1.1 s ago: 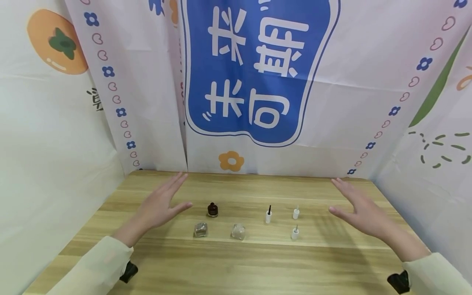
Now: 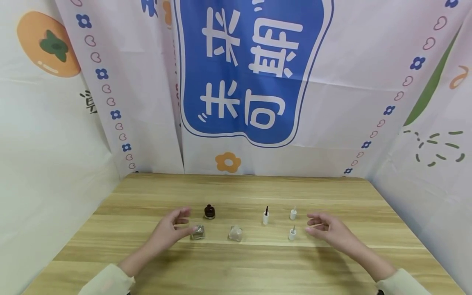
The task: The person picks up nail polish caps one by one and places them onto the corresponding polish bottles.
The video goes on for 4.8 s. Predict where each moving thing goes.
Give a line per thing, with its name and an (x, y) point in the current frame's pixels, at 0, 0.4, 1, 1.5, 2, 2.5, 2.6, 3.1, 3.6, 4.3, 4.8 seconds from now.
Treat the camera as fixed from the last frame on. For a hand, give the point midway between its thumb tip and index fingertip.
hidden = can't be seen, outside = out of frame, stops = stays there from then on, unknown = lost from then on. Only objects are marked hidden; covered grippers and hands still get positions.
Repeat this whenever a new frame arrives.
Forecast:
gray nail polish bottle: (198, 233) (198, 233) (198, 233) (198, 232) (198, 232) (198, 232) (198, 232) (199, 226) (207, 221) (229, 224) (242, 228)
white cap with gray brush: (292, 234) (292, 234) (292, 234) (292, 235) (292, 234) (294, 234) (295, 233) (297, 226) (294, 220) (287, 217) (280, 214)
left hand: (188, 217) (189, 225) (190, 230) (191, 232) (191, 232) (190, 232) (190, 232) (193, 225) (201, 221) (223, 223) (236, 226)
right hand: (300, 221) (295, 227) (289, 231) (286, 233) (283, 235) (285, 236) (286, 235) (288, 229) (284, 223) (278, 221) (270, 219)

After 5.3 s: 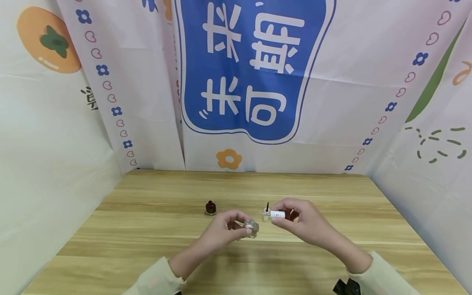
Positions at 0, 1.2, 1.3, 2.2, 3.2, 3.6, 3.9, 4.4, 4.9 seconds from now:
white cap with gray brush: (277, 215) (271, 221) (270, 222) (264, 224) (263, 220) stops
left hand: (245, 227) (247, 230) (248, 231) (253, 231) stops
right hand: (264, 217) (260, 225) (259, 226) (254, 227) (255, 224) (255, 220) (253, 223) stops

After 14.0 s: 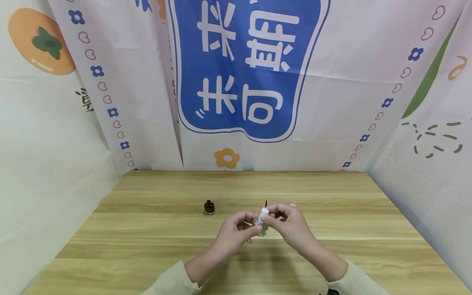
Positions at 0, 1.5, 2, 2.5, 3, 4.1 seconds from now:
gray nail polish bottle: (261, 227) (275, 226) (279, 224) (281, 225) (281, 229) (281, 232)
white cap with gray brush: (264, 214) (278, 214) (282, 214) (284, 216) (283, 219) (282, 222)
left hand: (255, 223) (270, 223) (275, 220) (276, 222) (274, 226) (274, 229)
right hand: (255, 216) (269, 216) (273, 215) (275, 217) (274, 221) (274, 223)

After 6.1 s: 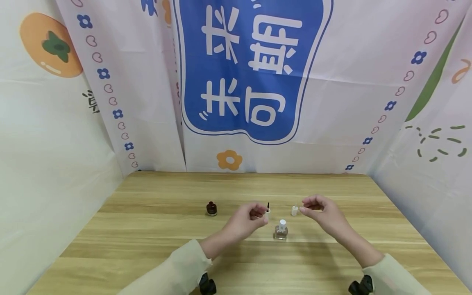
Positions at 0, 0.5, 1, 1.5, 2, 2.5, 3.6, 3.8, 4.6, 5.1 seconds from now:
white cap with pale brush: (294, 211) (294, 211) (294, 211) (294, 211) (294, 210) (294, 211) (294, 211) (295, 209) (296, 202) (292, 200)
left hand: (261, 215) (240, 203) (235, 215) (233, 223) (231, 227) (232, 231) (231, 231) (231, 227) (232, 223) (234, 225)
right hand: (294, 206) (301, 201) (298, 204) (291, 208) (288, 210) (287, 212) (287, 213) (288, 211) (288, 205) (285, 203)

